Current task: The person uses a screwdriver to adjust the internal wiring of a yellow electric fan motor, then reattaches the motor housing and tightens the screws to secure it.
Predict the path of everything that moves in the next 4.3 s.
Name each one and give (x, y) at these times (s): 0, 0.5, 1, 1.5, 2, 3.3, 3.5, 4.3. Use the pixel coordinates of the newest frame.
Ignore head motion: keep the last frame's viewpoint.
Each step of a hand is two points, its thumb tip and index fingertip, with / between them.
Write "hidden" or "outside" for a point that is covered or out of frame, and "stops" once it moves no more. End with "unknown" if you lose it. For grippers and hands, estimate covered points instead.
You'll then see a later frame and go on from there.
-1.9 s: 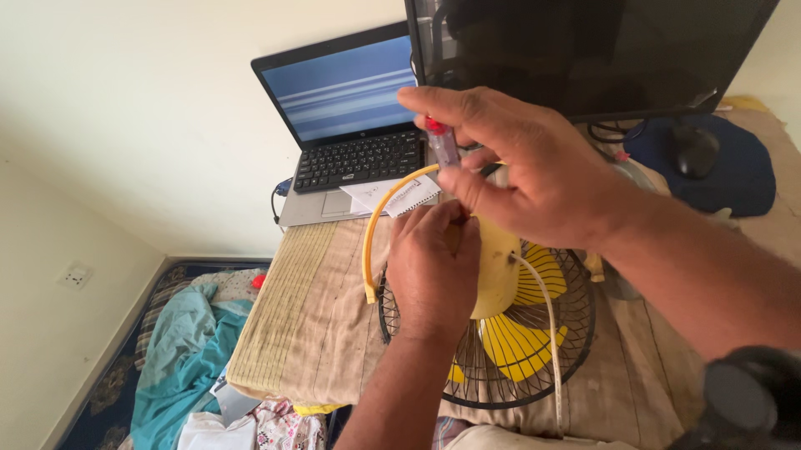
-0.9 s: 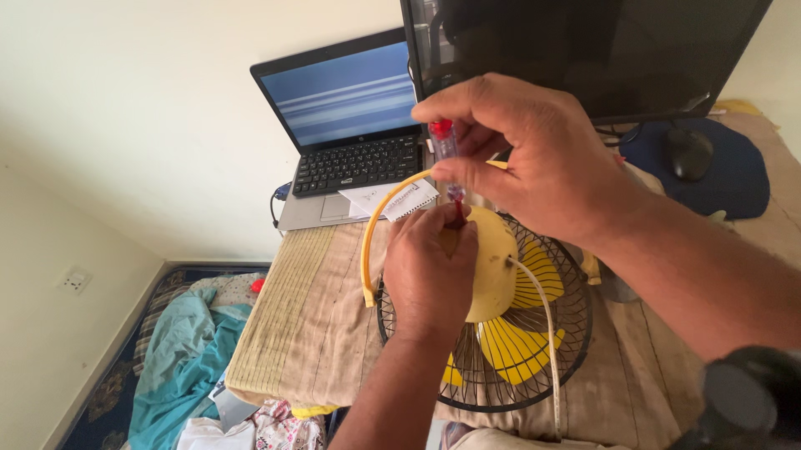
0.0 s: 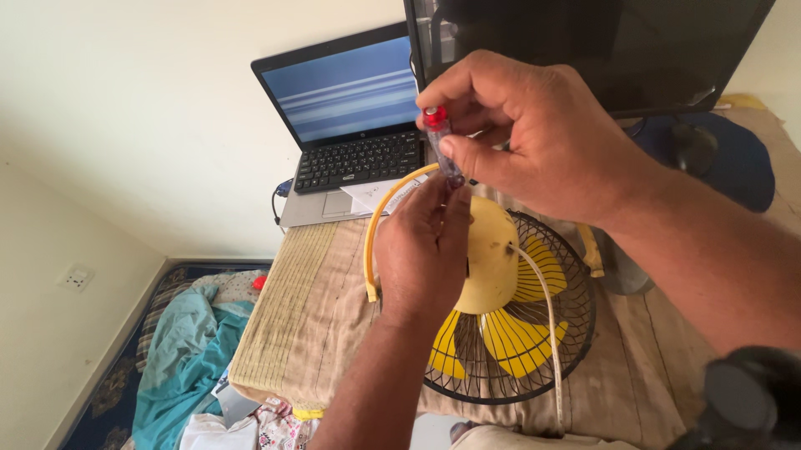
right hand: (443, 143)/(429, 104) (444, 150)/(426, 105) (430, 155)/(425, 105) (421, 155)/(423, 108) (419, 167)/(425, 113) (441, 170)/(414, 113) (442, 154)/(416, 124) (429, 168)/(441, 129)

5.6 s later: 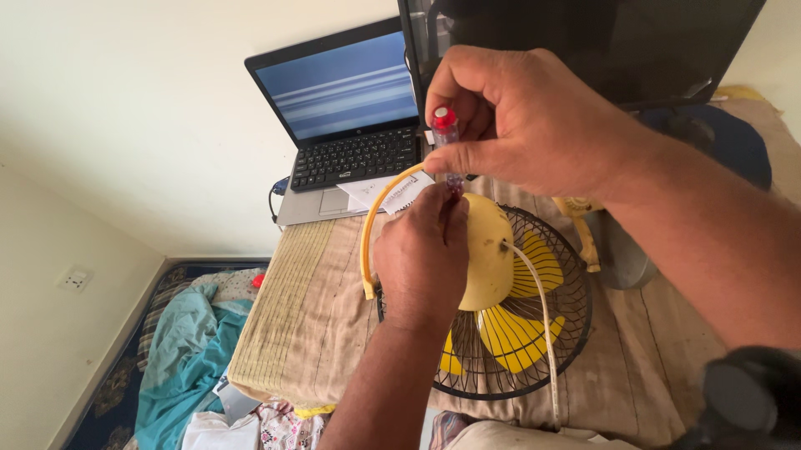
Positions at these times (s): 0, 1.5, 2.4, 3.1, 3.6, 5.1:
left hand: (462, 203)/(452, 193) (463, 205)/(455, 196) (464, 213)/(455, 208) (468, 220)/(455, 212) (467, 220)/(452, 212) (496, 241)/(440, 203)
right hand: (426, 167)/(443, 126) (446, 149)/(423, 111) (437, 161)/(444, 118) (441, 147)/(432, 123) (428, 161)/(439, 123) (431, 151)/(421, 129)

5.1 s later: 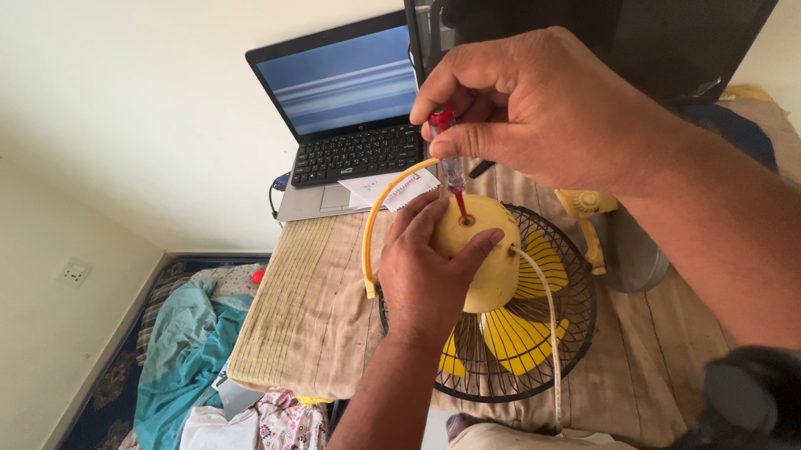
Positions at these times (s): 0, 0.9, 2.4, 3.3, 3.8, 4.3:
left hand: (497, 238)/(442, 199) (462, 173)/(450, 164) (465, 212)/(455, 203) stops
right hand: (433, 146)/(424, 123) (438, 147)/(421, 120) (477, 160)/(456, 141) (459, 178)/(447, 155) (455, 186)/(467, 146) unknown

